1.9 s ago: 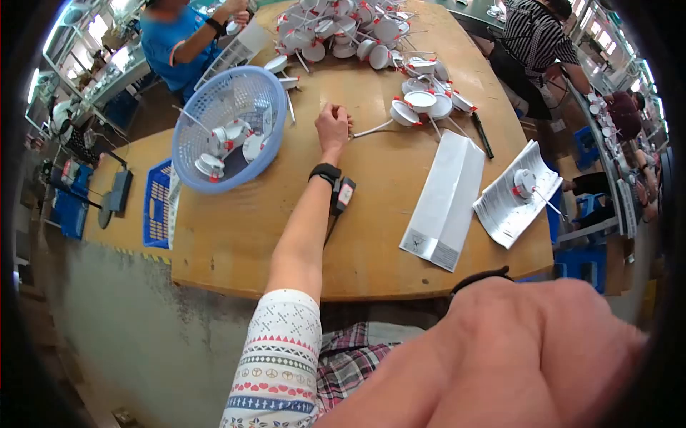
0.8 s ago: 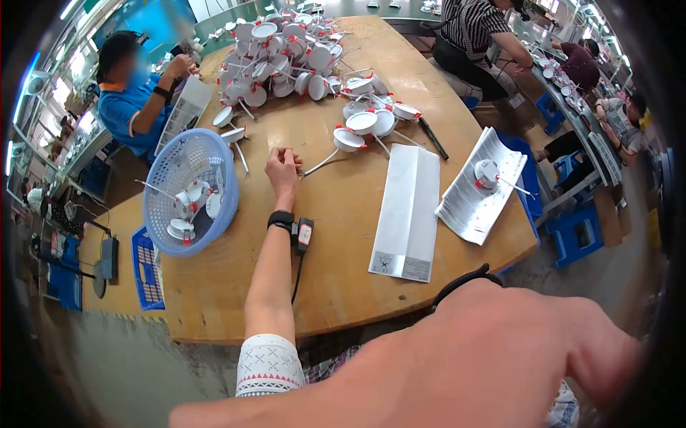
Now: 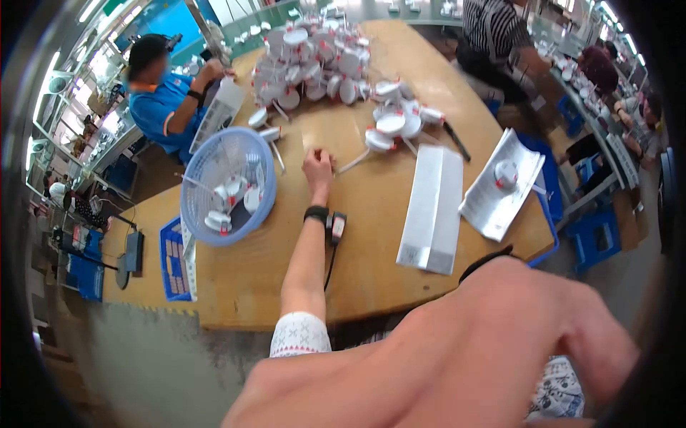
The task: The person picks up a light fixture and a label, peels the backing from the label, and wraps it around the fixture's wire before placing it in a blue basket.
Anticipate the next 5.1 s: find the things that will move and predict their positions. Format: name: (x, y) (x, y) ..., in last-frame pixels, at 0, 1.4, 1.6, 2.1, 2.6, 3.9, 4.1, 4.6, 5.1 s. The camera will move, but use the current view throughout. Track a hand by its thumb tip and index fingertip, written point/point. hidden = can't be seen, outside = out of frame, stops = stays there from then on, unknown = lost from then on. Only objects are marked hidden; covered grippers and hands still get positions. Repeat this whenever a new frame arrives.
round white light fixture with red clips and wire: (378, 140) (379, 129) (373, 142) (363, 201) (359, 235) (348, 231) (340, 230) stops
left hand: (323, 150)/(326, 151) (316, 147)/(320, 146) (325, 147)/(323, 142) (365, 187)/(365, 185) (364, 221)/(371, 220) (360, 236)/(343, 215) (361, 234)/(340, 207) (413, 236)/(406, 236) (406, 231)/(408, 234)
right hand: outside (380, 140)/(385, 130) (382, 139)/(383, 145) (379, 168)/(372, 165) (373, 160)/(356, 166) (386, 147)/(372, 152) (418, 191)/(411, 194) (426, 236)/(423, 233) (419, 245)/(420, 242)

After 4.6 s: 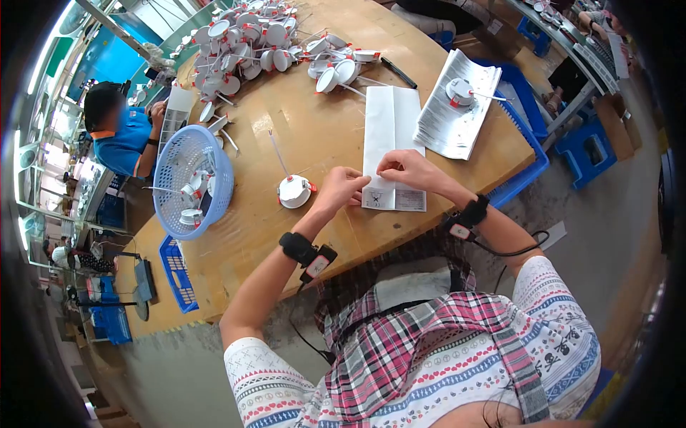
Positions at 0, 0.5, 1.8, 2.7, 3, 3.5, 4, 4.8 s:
silver printed label: (393, 199) (380, 190) (381, 193) (381, 189) (385, 193) (482, 94) (373, 166) (341, 161)
long white backing sheet: (393, 146) (374, 134) (380, 130) (379, 129) (394, 125) (386, 143) (380, 138) (380, 138)
left hand: (370, 176)/(366, 180) (360, 173)/(365, 176) (365, 175)/(366, 169) (368, 171)/(371, 169) (367, 175)/(368, 170) (366, 179)/(361, 178) (376, 160)/(376, 155) (308, 203)/(276, 186)
right hand: (384, 173)/(381, 172) (376, 184)/(376, 180) (378, 185)/(382, 178) (380, 181)/(382, 176) (381, 184)/(384, 179) (488, 81)/(482, 81) (358, 141)/(359, 122) (352, 162)/(358, 164)

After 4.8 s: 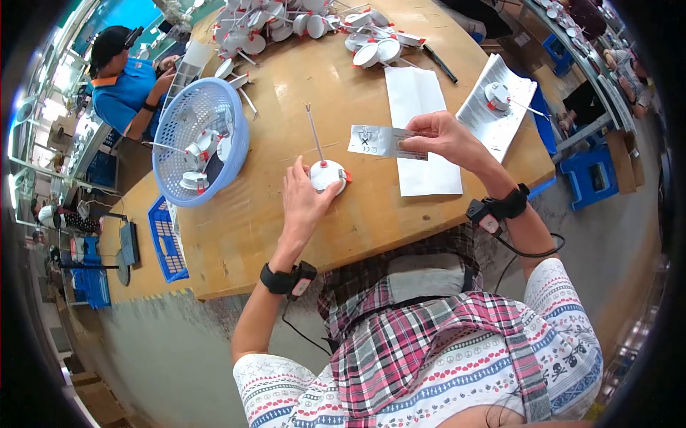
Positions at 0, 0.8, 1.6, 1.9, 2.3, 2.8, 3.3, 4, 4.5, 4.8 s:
round white light fixture with red clips and wire: (327, 178) (329, 178) (329, 178) (329, 178) (329, 178) (329, 178) (329, 178) (329, 173) (343, 175) (348, 176)
silver printed label: (387, 142) (334, 151) (327, 128) (329, 129) (327, 128) (328, 128) (325, 133) (334, 124) (335, 125) (330, 128)
left hand: (335, 181)/(300, 157) (315, 147)/(319, 149) (310, 126)/(314, 127) (311, 126)/(314, 130) (310, 124)/(312, 128) (310, 126)/(312, 129) (309, 128)/(315, 129) (334, 171)/(324, 158) (357, 179)/(333, 165) (346, 169)/(331, 161)
right hand: (403, 145)/(406, 149) (348, 148)/(346, 141) (339, 124)/(341, 103) (341, 124)/(342, 104) (339, 123)/(341, 103) (341, 124)/(344, 104) (344, 131)/(344, 118) (335, 121)/(345, 123) (335, 130)/(348, 116) (333, 127)/(342, 116)

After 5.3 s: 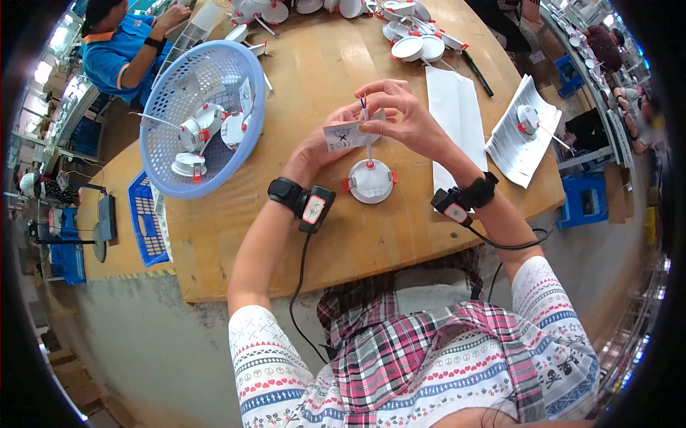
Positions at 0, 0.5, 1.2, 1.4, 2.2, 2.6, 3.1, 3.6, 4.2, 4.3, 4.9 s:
round white light fixture with red clips and wire: (371, 181) (372, 177) (371, 175) (371, 174) (373, 173) (373, 172) (374, 172) (377, 160) (383, 159) (381, 172) (395, 173)
silver printed label: (345, 135) (353, 127) (358, 122) (358, 119) (361, 116) (362, 115) (363, 115) (359, 104) (371, 112) (372, 119) (366, 135)
left hand: (365, 110)/(381, 105) (351, 113)/(357, 113) (344, 117)/(347, 115) (341, 114)/(350, 111) (342, 117)/(347, 113) (341, 118)/(347, 113) (343, 117)/(351, 112) (341, 108)/(349, 104) (355, 105)/(357, 107) (348, 104)/(351, 105) (378, 109)/(385, 107)
right hand: (364, 128)/(370, 122) (373, 128)/(373, 119) (377, 120)/(371, 106) (378, 116)/(371, 104) (380, 114)/(375, 99) (382, 110)/(379, 99) (381, 111)/(380, 99) (399, 103)/(408, 87) (399, 123)/(403, 134) (401, 133)/(407, 144) (397, 122)/(387, 100)

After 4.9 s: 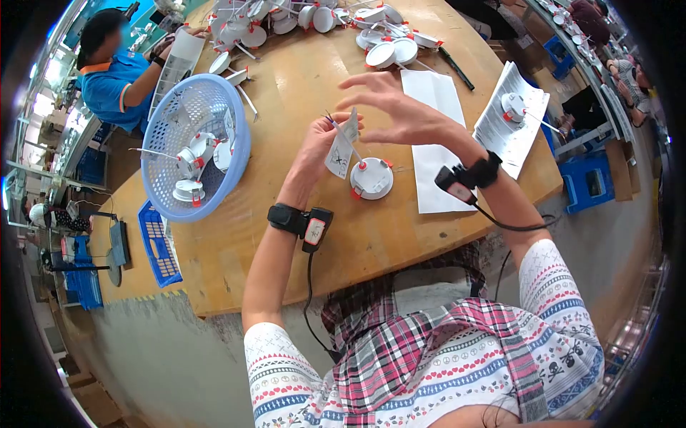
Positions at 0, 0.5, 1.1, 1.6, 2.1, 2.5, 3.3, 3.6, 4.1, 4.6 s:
round white light fixture with red clips and wire: (372, 178) (376, 165) (366, 162) (354, 154) stops
silver printed label: (343, 146) (356, 141) (380, 133) (378, 137) (363, 120) (353, 115) (350, 107) stops
left hand: (351, 119)/(358, 116) (318, 115)/(338, 106) (357, 139)/(353, 137) (303, 128)/(314, 116) (348, 120)/(351, 121) (338, 111)/(342, 112) (333, 105)/(336, 104) (333, 107)/(335, 106) (332, 107)/(337, 105) (328, 110)/(330, 108)
right hand: (364, 130)/(352, 112) (379, 135)/(390, 124) (386, 127)/(395, 129) (388, 131)/(393, 129) (376, 122)/(375, 110) (367, 106)/(368, 104) (363, 99)/(364, 94) (362, 99)/(363, 94) (364, 101)/(364, 95) (353, 106)/(362, 100)

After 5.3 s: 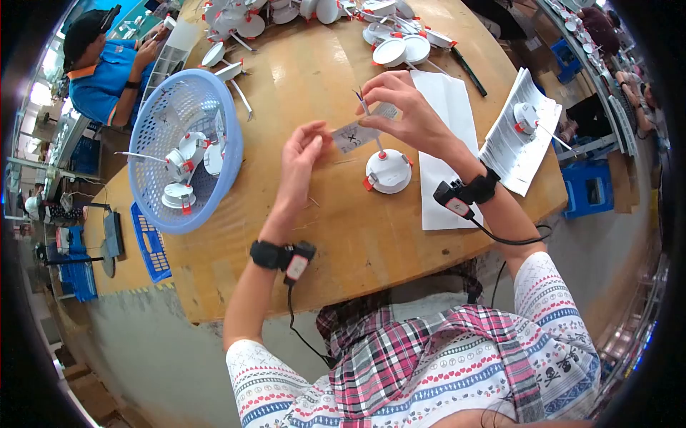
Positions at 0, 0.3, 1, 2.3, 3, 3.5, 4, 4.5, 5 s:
silver printed label: (360, 131) (357, 147) (370, 122) (372, 113) (366, 124) stops
left hand: (326, 140)/(323, 122) (361, 117)/(379, 90) (353, 116)/(360, 116) (354, 111)/(363, 110) (350, 128)/(356, 124) (348, 137)/(351, 132) stops
right hand: (365, 124)/(366, 112) (366, 137)/(365, 125) (384, 111)/(382, 106) (389, 99)/(387, 98) (381, 107)/(379, 102) (377, 111)/(376, 106) (378, 109)/(375, 107) (365, 124)/(364, 128) (382, 101)/(389, 95)

